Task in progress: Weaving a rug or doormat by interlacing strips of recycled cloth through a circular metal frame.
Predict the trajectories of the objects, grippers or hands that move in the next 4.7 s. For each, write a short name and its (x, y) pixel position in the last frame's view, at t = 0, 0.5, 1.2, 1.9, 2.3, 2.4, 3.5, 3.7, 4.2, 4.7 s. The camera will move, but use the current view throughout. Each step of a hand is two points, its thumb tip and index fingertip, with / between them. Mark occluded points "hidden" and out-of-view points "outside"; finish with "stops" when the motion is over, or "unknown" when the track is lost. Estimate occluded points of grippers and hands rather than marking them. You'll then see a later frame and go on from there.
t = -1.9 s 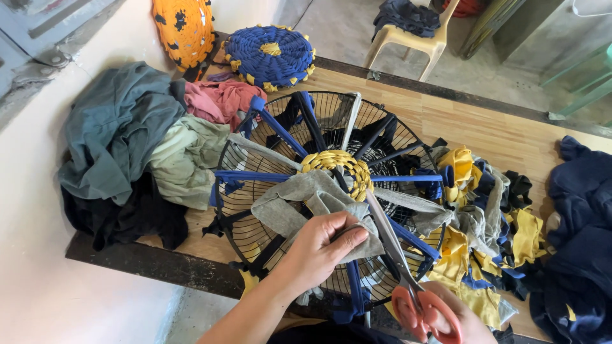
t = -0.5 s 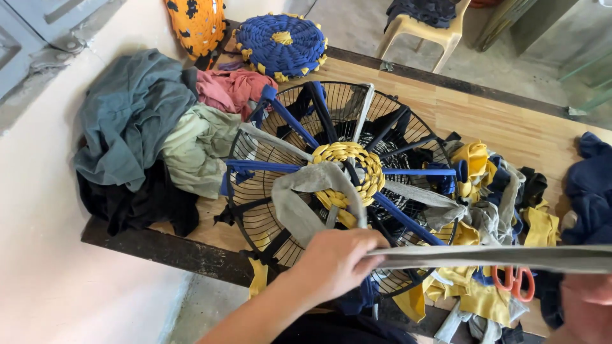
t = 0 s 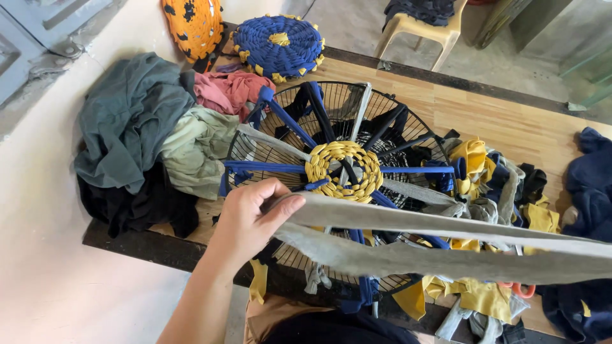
long grey cloth strip: (421, 239) (425, 225) (431, 209) (392, 213) (393, 222) (390, 223) (397, 235) (419, 196) (420, 194) (418, 202)
left hand: (301, 202)/(291, 201) (319, 212)/(328, 208) (331, 242)/(326, 232) (378, 211)/(368, 191) (372, 204)/(369, 203) (373, 204)/(372, 199) (376, 213)/(375, 211) (374, 211)/(371, 210) (363, 219)/(364, 188) (385, 221)/(376, 191)

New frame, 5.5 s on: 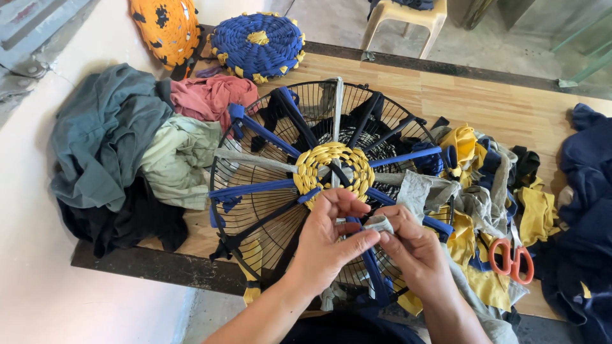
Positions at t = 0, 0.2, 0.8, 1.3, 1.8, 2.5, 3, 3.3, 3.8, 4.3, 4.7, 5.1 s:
orange-handled scissors: (514, 247) (514, 247) (514, 250) (513, 221) (404, 271) (410, 276) (480, 259) (500, 248) (491, 242) stops
long grey cloth strip: (411, 205) (413, 206) (379, 257) (370, 256) (368, 265) (370, 267) (368, 263) (369, 263) (381, 284) (380, 271) (453, 287) (428, 250)
left hand: (374, 236)/(364, 210) (378, 243)/(371, 223) (335, 208)/(335, 205) (361, 218)/(357, 210) (370, 228)/(352, 221) (368, 231)/(342, 225) (356, 227)/(358, 206) (359, 226)/(360, 222) (378, 243)/(374, 237) (375, 237)/(370, 229) (343, 244)/(347, 244) (335, 247)/(329, 244)
right hand: (379, 237)/(371, 234) (377, 239)/(368, 233) (502, 257)/(520, 273) (507, 257)/(500, 248) (417, 310)/(403, 294) (426, 320)/(422, 316) (464, 269)/(472, 255) (488, 258)/(511, 272) (393, 249)/(385, 234) (395, 243)/(394, 231) (565, 211)/(554, 209) (456, 199)/(460, 198)

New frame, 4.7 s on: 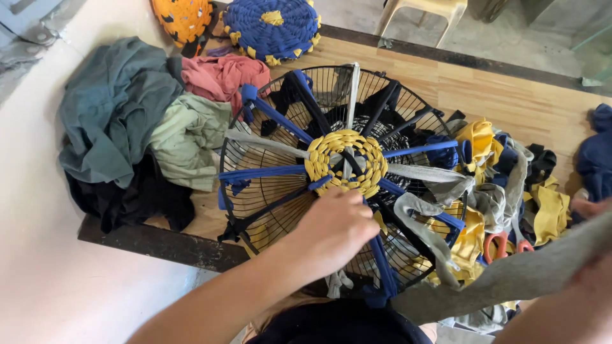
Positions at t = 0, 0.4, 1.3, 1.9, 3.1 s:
long grey cloth strip: (469, 282) (449, 242) (393, 235) (434, 241) (435, 247)
left hand: (361, 230)/(364, 231) (350, 234)/(343, 230) (348, 219)/(344, 218) (359, 221)/(357, 208) (360, 225)/(356, 216)
right hand: (599, 211)/(586, 208) (483, 191)/(489, 191) (384, 214)/(379, 209) (364, 220)/(365, 211) (366, 219)/(365, 216)

